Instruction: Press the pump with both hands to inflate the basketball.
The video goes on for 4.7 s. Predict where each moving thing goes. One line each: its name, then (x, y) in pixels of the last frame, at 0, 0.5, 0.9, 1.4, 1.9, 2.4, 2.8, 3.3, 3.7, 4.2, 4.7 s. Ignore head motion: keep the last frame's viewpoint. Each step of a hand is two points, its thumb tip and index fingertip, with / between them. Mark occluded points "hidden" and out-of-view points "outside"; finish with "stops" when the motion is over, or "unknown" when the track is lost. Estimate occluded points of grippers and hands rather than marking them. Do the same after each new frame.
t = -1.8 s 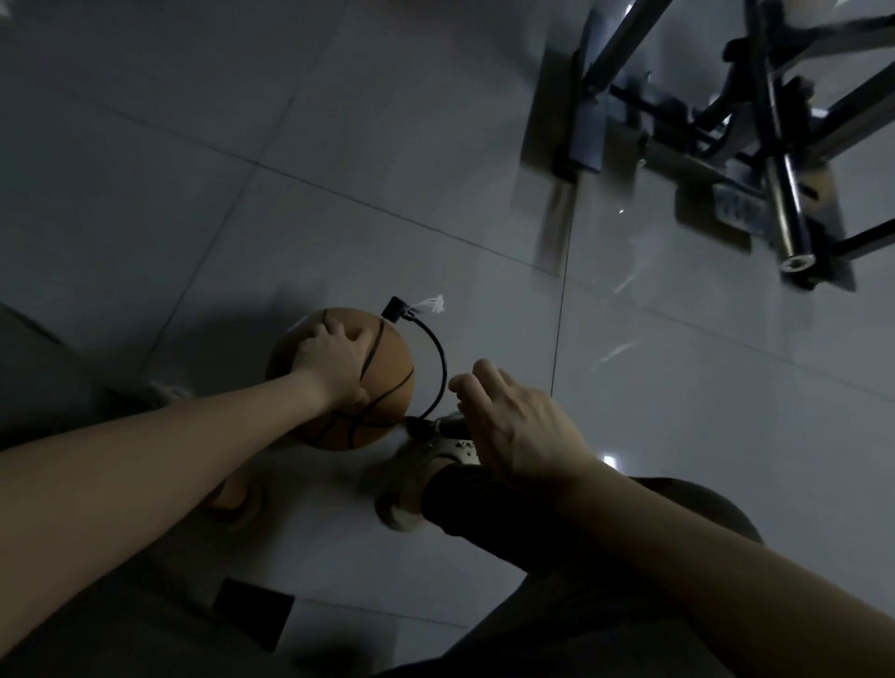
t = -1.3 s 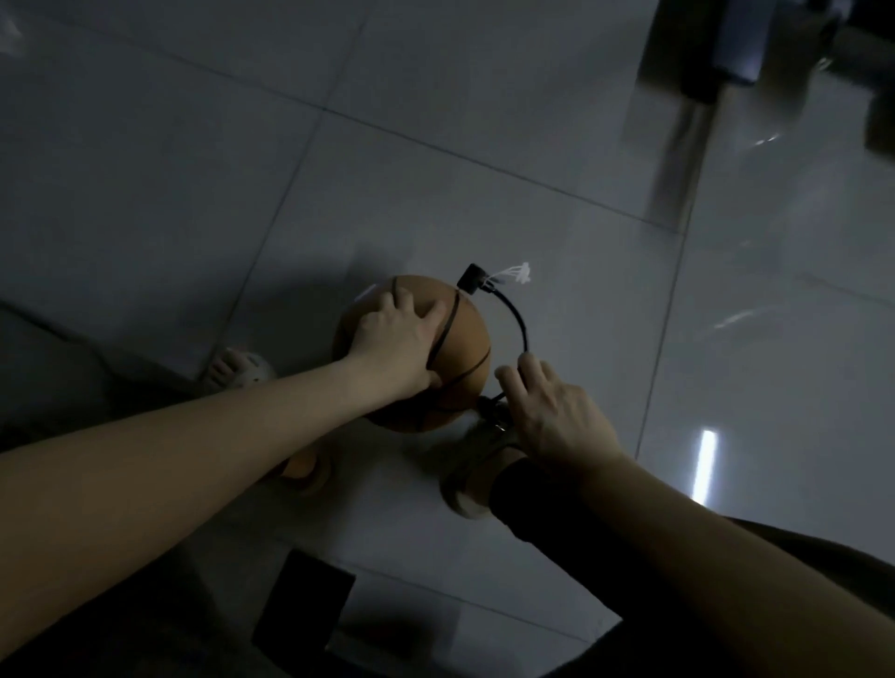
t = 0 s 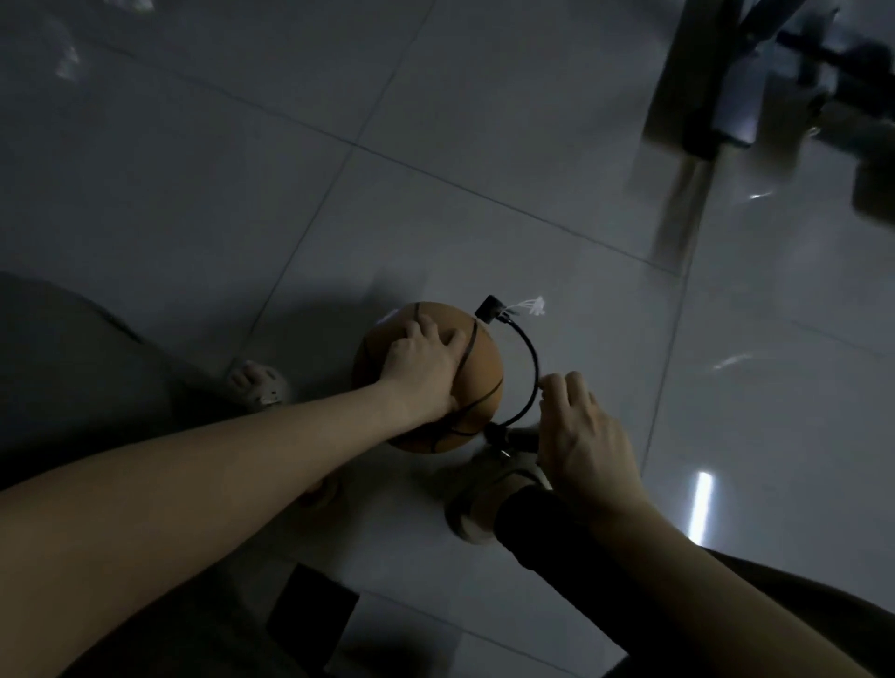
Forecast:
orange basketball: (428, 377) (417, 385) (415, 388) (425, 379) (426, 383) (423, 396) (427, 387) (434, 384) (419, 385) (424, 394) (432, 387)
black air pump with hose: (526, 440) (504, 447) (568, 481) (528, 443) (509, 445) (562, 480) (530, 451) (509, 443) (528, 454) (527, 455) (505, 443)
left hand: (458, 395)/(458, 324) (452, 404)/(454, 332) (451, 404)/(454, 328) (457, 399)/(456, 332) (456, 403)/(459, 333) (456, 419)/(461, 351) (466, 408)/(463, 335) (476, 403)/(474, 335) (461, 405)/(459, 325) (456, 419)/(462, 338) (464, 409)/(475, 337)
right hand: (546, 418)/(547, 397) (518, 426)/(518, 400) (590, 434)/(590, 394) (554, 439)/(549, 396) (519, 429)/(522, 396) (581, 421)/(589, 386) (564, 410)/(563, 394) (528, 416)/(530, 397) (557, 381)/(563, 368) (562, 398)/(562, 381) (530, 416)/(532, 395)

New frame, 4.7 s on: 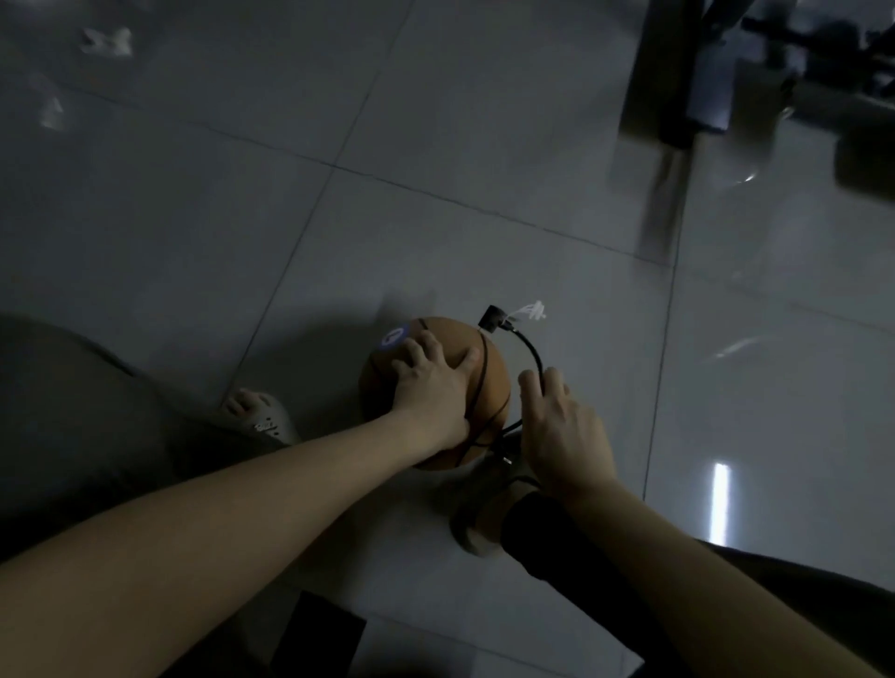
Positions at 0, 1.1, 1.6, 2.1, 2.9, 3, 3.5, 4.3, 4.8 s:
black air pump with hose: (513, 445) (548, 439) (512, 443) (557, 470) (523, 431) (521, 434) (520, 460) (531, 439) (512, 444)
left hand: (470, 413)/(475, 339) (461, 418)/(462, 339) (466, 418)/(469, 341) (463, 428)/(428, 333) (458, 402)/(417, 321) (459, 404)/(421, 325) (457, 410)/(420, 328) (470, 406)/(434, 323) (463, 410)/(429, 329)
right hand: (537, 415)/(537, 393) (582, 397)/(582, 362) (522, 440)/(528, 403) (573, 411)/(570, 377) (540, 440)/(541, 399) (532, 436)/(535, 398) (522, 427)/(527, 403) (554, 417)/(552, 393) (523, 426)/(526, 404)

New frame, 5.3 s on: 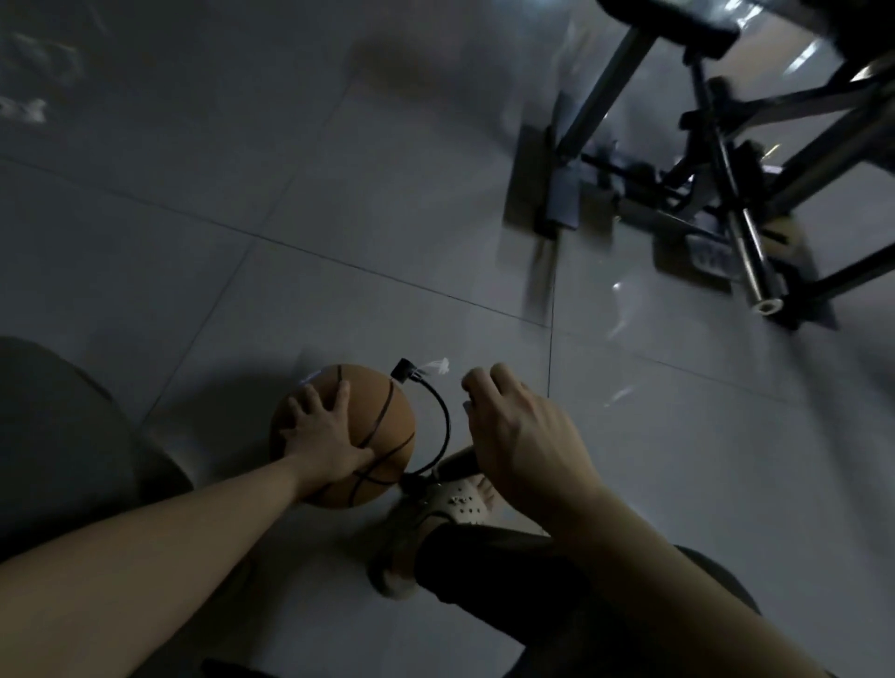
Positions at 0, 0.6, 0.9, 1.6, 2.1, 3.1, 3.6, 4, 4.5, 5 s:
orange basketball: (344, 435) (357, 426) (351, 431) (356, 433) (358, 422) (354, 439) (362, 425) (351, 432) (340, 439) (344, 429)
black air pump with hose: (459, 466) (427, 463) (417, 471) (437, 478) (426, 461) (455, 483) (441, 463) (416, 471) (453, 467) (432, 467)
left hand: (377, 451)/(343, 377) (389, 447)/(360, 374) (384, 455)/(361, 382) (394, 451)/(368, 379) (395, 444)/(371, 373) (391, 456)/(361, 383) (400, 441)/(367, 379) (384, 447)/(352, 384) (372, 445)/(326, 386) (372, 440)/(323, 383)
right hand: (468, 408)/(467, 382) (443, 454)/(440, 435) (428, 466)/(427, 440) (455, 462)/(454, 438) (443, 451)/(442, 431) (480, 441)/(480, 429) (457, 443)/(457, 426) (425, 464)/(423, 439) (462, 403)/(465, 395) (446, 438)/(446, 423)

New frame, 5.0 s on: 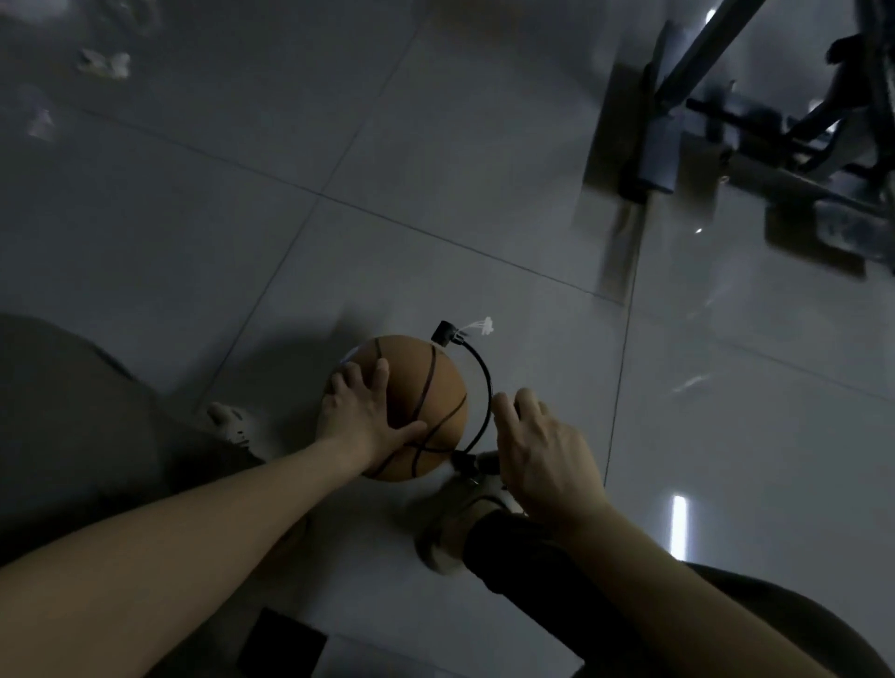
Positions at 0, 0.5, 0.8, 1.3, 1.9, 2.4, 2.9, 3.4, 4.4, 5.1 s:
black air pump with hose: (487, 463) (469, 465) (481, 465) (499, 479) (479, 466) (489, 468) (497, 467) (475, 459) (503, 470) (476, 463)
left hand: (424, 420)/(376, 356) (421, 417)/(380, 355) (422, 419)/(380, 354) (426, 427)/(391, 358) (429, 419)/(396, 353) (424, 421)/(388, 353) (422, 424)/(391, 349) (432, 421)/(407, 347) (429, 434)/(402, 355) (437, 428)/(417, 354)
right hand: (505, 433)/(505, 415) (480, 447)/(481, 421) (496, 435)/(500, 414) (520, 483)/(523, 457) (487, 448)/(490, 419) (509, 436)/(515, 417) (524, 432)/(525, 421) (486, 435)/(489, 418) (531, 410)/(532, 389) (483, 452)/(488, 422)

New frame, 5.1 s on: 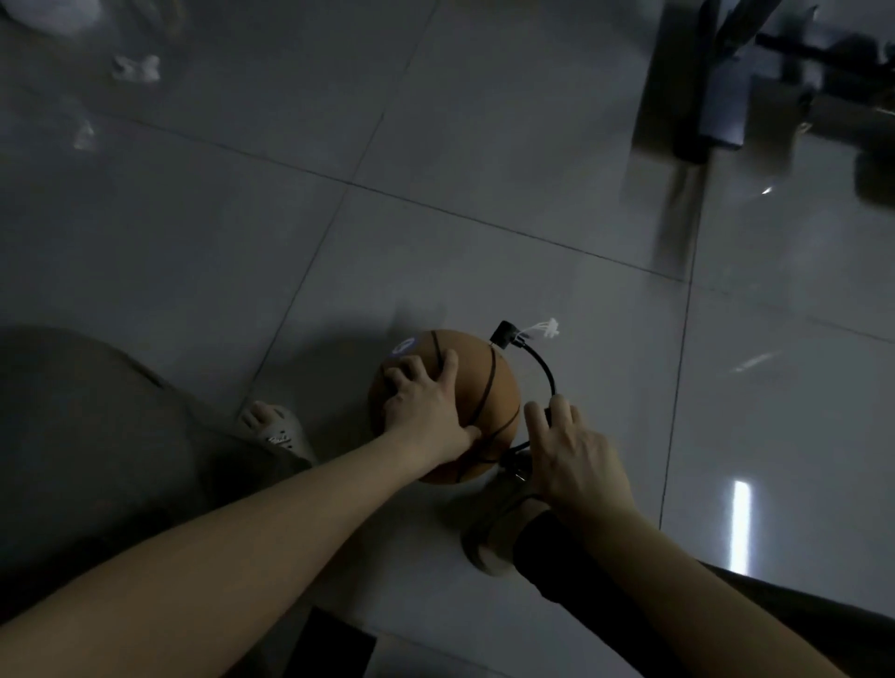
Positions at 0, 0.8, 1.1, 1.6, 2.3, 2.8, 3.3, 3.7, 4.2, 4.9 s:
orange basketball: (445, 407) (430, 416) (431, 415) (436, 411) (425, 416) (420, 412) (411, 405) (406, 407) (446, 325) (446, 325)
black air pump with hose: (523, 461) (557, 485) (548, 458) (529, 464) (521, 473) (557, 459) (557, 459) (557, 459) (553, 463) (562, 461)
left hand: (479, 428)/(453, 348) (454, 436)/(418, 356) (456, 439)/(422, 359) (465, 431)/(433, 355) (451, 420)/(406, 348) (430, 417)/(392, 353) (404, 408)/(369, 342) (403, 402)/(366, 344) (558, 451)/(589, 415) (594, 442)/(593, 417)
right hand: (531, 455)/(536, 422) (587, 474)/(587, 412) (575, 428)/(573, 384) (537, 455)/(536, 409) (523, 436)/(531, 404) (446, 430)/(459, 432) (410, 421)/(436, 410) (410, 416)/(432, 409) (568, 489)/(595, 453) (609, 452)/(624, 453)

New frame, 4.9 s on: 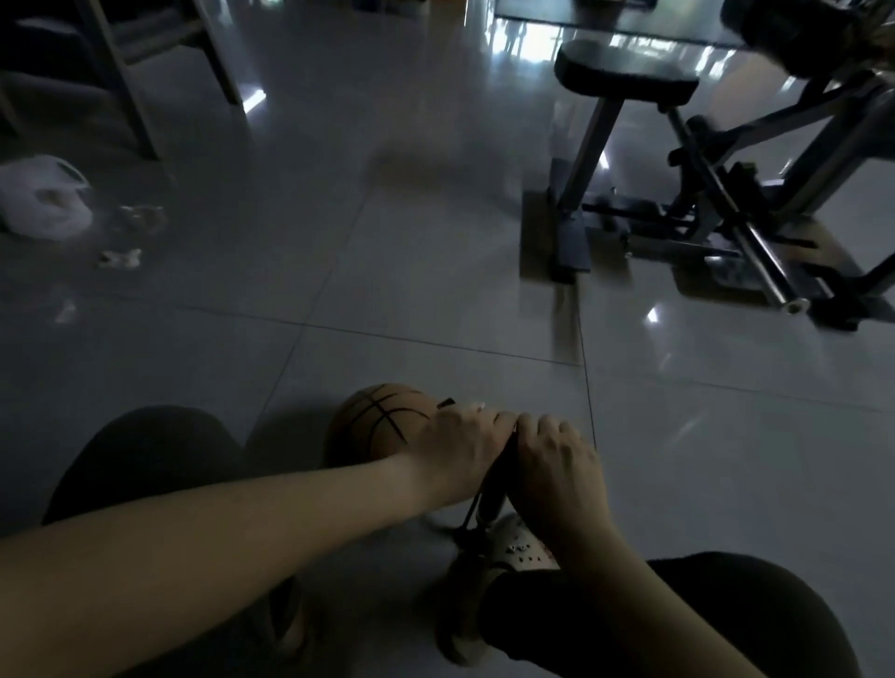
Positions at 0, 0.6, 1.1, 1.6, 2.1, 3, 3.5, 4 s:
black air pump with hose: (494, 489) (489, 519) (497, 497) (504, 494) (492, 524) (501, 478) (494, 500) (488, 518)
left hand: (496, 446)/(498, 437) (486, 479)/(485, 475) (503, 457)/(507, 445) (508, 454)/(504, 448) (488, 486)/(487, 477) (508, 423)/(509, 414) unknown
right hand: (513, 459)/(520, 455) (501, 491)/(502, 486) (519, 473)/(515, 458) (529, 465)/(528, 466) (507, 494)/(509, 493) (518, 417)/(526, 419) unknown

